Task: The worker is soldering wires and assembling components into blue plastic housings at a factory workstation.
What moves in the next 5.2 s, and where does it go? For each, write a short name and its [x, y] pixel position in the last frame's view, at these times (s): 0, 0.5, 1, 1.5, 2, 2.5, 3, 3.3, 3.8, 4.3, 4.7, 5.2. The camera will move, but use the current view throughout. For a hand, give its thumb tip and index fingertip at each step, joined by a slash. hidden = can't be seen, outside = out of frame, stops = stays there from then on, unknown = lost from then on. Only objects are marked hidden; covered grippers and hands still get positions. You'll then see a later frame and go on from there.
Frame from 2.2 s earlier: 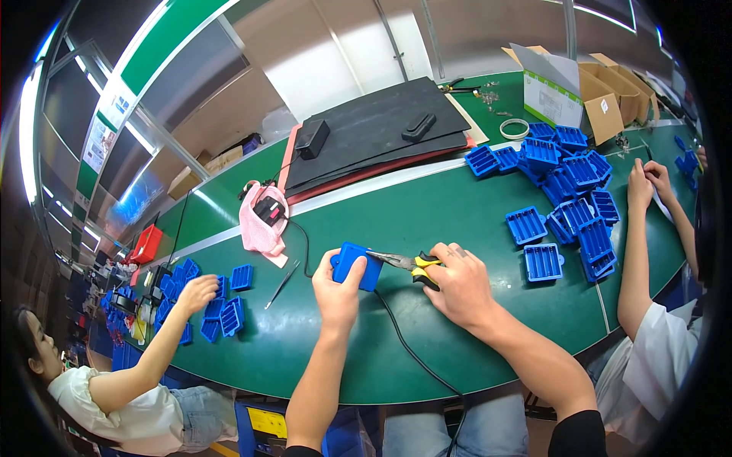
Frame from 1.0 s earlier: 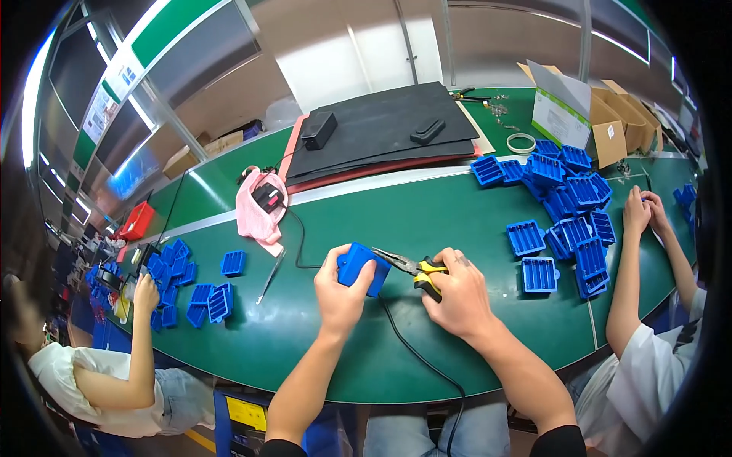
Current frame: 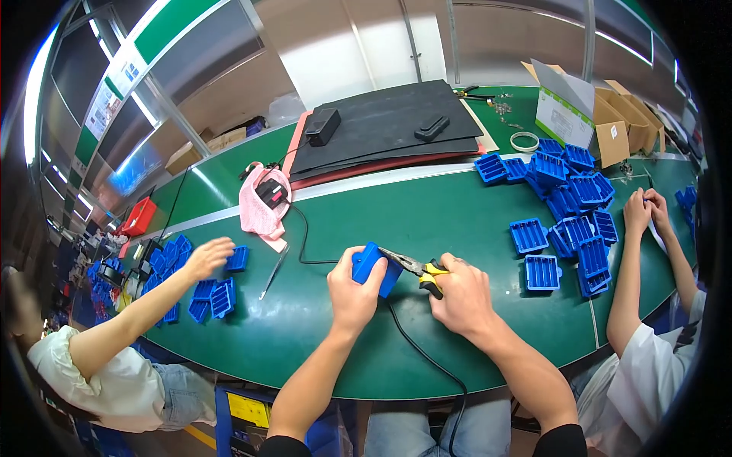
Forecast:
yellow-black needle-nose pliers: [423, 272] [426, 272] [427, 275] [457, 254] stops
blue plastic battery housing: [376, 268] [377, 268] [372, 266] [391, 272] [401, 277] [419, 280] [411, 278] [408, 287] [414, 284] [422, 269] [427, 275] [438, 276]
left hand: [383, 260]/[371, 253] [384, 261]/[372, 253] [380, 264]/[372, 253] [386, 292]/[385, 277] [398, 287]/[395, 262] [397, 282]/[397, 273] [394, 279]/[398, 259] [392, 275]/[400, 264] [412, 270]/[413, 262] [412, 262]/[411, 256] [422, 268]/[420, 261] [427, 271]/[424, 264]
right hand: [435, 291]/[438, 284] [436, 291]/[440, 285] [442, 294]/[433, 288] [459, 276]/[468, 269] [414, 293]/[416, 269] [408, 296]/[412, 270] [418, 290]/[425, 258] [419, 282]/[421, 249] [422, 284]/[417, 260] [433, 264]/[427, 247] [442, 258]/[433, 244] [453, 254]/[451, 245]

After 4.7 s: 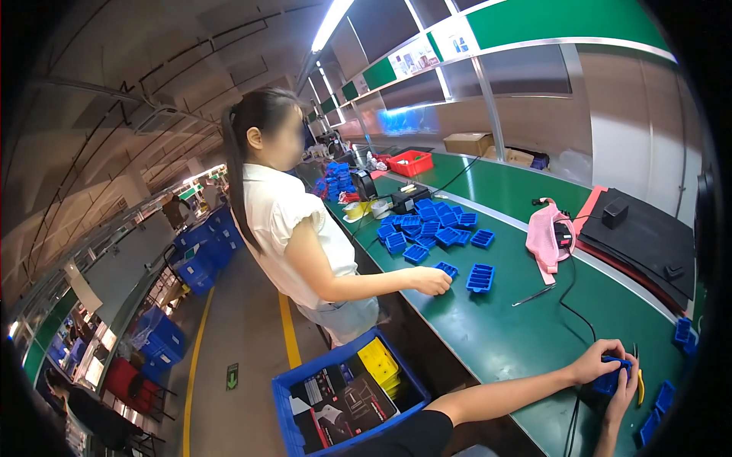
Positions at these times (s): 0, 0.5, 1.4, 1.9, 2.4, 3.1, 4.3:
blue plastic battery housing: [612, 375] [614, 382] [615, 376] [612, 386] stops
left hand: [618, 366]/[620, 360] [622, 369]/[623, 363] [610, 387]/[622, 362] [610, 391]/[617, 371] [605, 394]/[610, 378] [611, 391]/[614, 373] [609, 393]/[624, 367]
right hand: [625, 371]/[628, 357] [628, 375]/[630, 369] [613, 381]/[621, 371] [614, 382]/[618, 378] [609, 385]/[611, 385] [619, 389]/[630, 374] [618, 382]/[613, 383]

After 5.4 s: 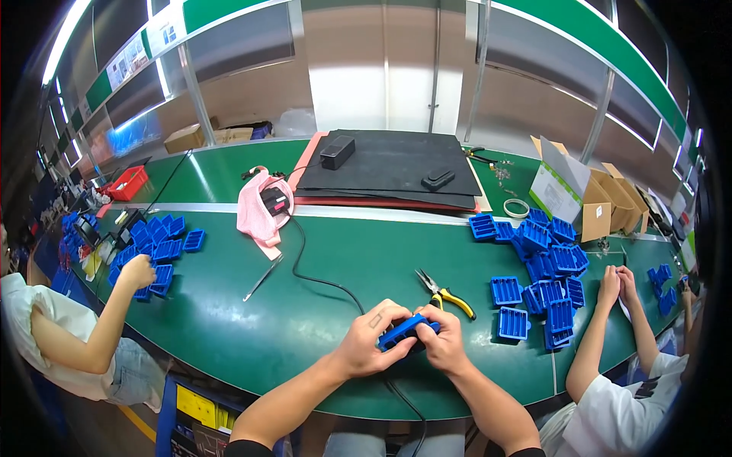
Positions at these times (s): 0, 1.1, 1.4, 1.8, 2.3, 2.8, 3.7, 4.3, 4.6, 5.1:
blue plastic battery housing: [406, 332] outside outside outside outside [384, 436] [380, 436] [384, 444] stops
left hand: [413, 340]/[412, 317] outside/[347, 448] outside outside outside [370, 443]/[367, 432] [364, 432]/[370, 424] [369, 441]/[382, 432] [378, 435]/[388, 433] [375, 438]/[384, 430]
right hand: [415, 326]/[412, 325] outside/[379, 439] outside/[377, 453] outside outside [383, 450]/[392, 420] [381, 440]/[378, 425] [390, 438]/[381, 435] [396, 433]/[389, 434] [394, 437]/[389, 432]

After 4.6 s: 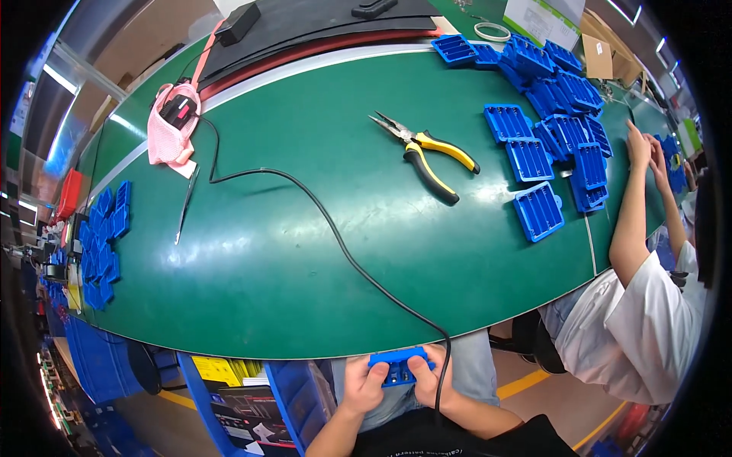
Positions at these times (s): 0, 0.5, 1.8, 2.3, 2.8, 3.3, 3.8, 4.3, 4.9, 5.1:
blue plastic battery housing: [399, 367] [400, 368] [363, 379] [391, 349] [382, 354] [396, 343] [399, 311] [389, 316] [399, 368] [404, 362]
left hand: [386, 364]/[399, 354] [383, 366]/[393, 349] [362, 393]/[347, 377] [397, 355]/[391, 344] [391, 368]/[371, 339] [391, 350]/[378, 325] [411, 316]/[403, 304] [401, 312]/[397, 303] [380, 371]/[405, 337] [382, 364]/[402, 340]
right hand: [407, 356]/[400, 355] [407, 360]/[400, 351] [415, 396]/[416, 338] [385, 355]/[382, 334] [373, 370]/[380, 336] [398, 354]/[402, 323] [384, 310]/[378, 309] [404, 308]/[400, 307] [404, 362]/[393, 358] [409, 356]/[397, 353]

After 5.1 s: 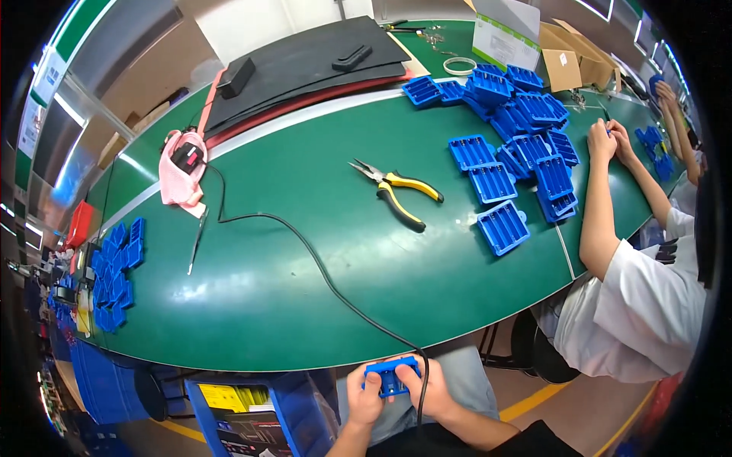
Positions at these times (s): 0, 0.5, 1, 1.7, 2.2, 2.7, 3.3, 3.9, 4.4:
blue plastic battery housing: [391, 376] [391, 379] [373, 378] [366, 376] [361, 375] [326, 340] [343, 307] [347, 299] [342, 294]
left hand: [369, 377]/[390, 358] [374, 376]/[393, 370] [361, 378]/[363, 374] [371, 368]/[353, 347] [349, 371]/[356, 364] [317, 329]/[318, 299] [338, 326]/[321, 286] [361, 324]/[315, 273] [350, 319]/[315, 273]
right hand: [395, 370]/[385, 368] [395, 370]/[389, 377] [377, 372]/[370, 368] [370, 352]/[361, 351] [383, 368]/[375, 363] [357, 369]/[332, 327] [366, 318]/[349, 285] [366, 322]/[353, 289] [362, 323]/[352, 291]

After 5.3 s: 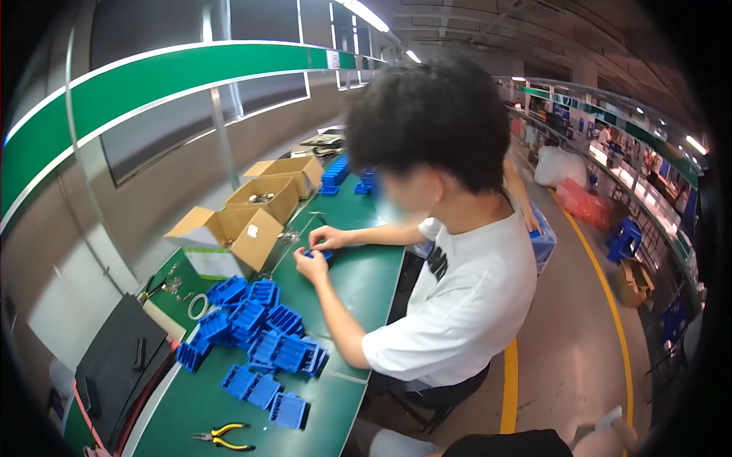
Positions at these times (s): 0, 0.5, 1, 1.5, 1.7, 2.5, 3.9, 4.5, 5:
yellow-black needle-nose pliers: [217, 436] [217, 436] [217, 436] [219, 438] [217, 438] [212, 435] outside outside outside
blue plastic battery housing: [288, 410] [288, 410] [288, 410] [288, 410] [288, 410] [186, 451] outside outside outside
right hand: outside outside [262, 451]/[247, 436] [235, 447]/[225, 434] [227, 445]/[224, 435] [227, 444]/[223, 434] outside outside outside

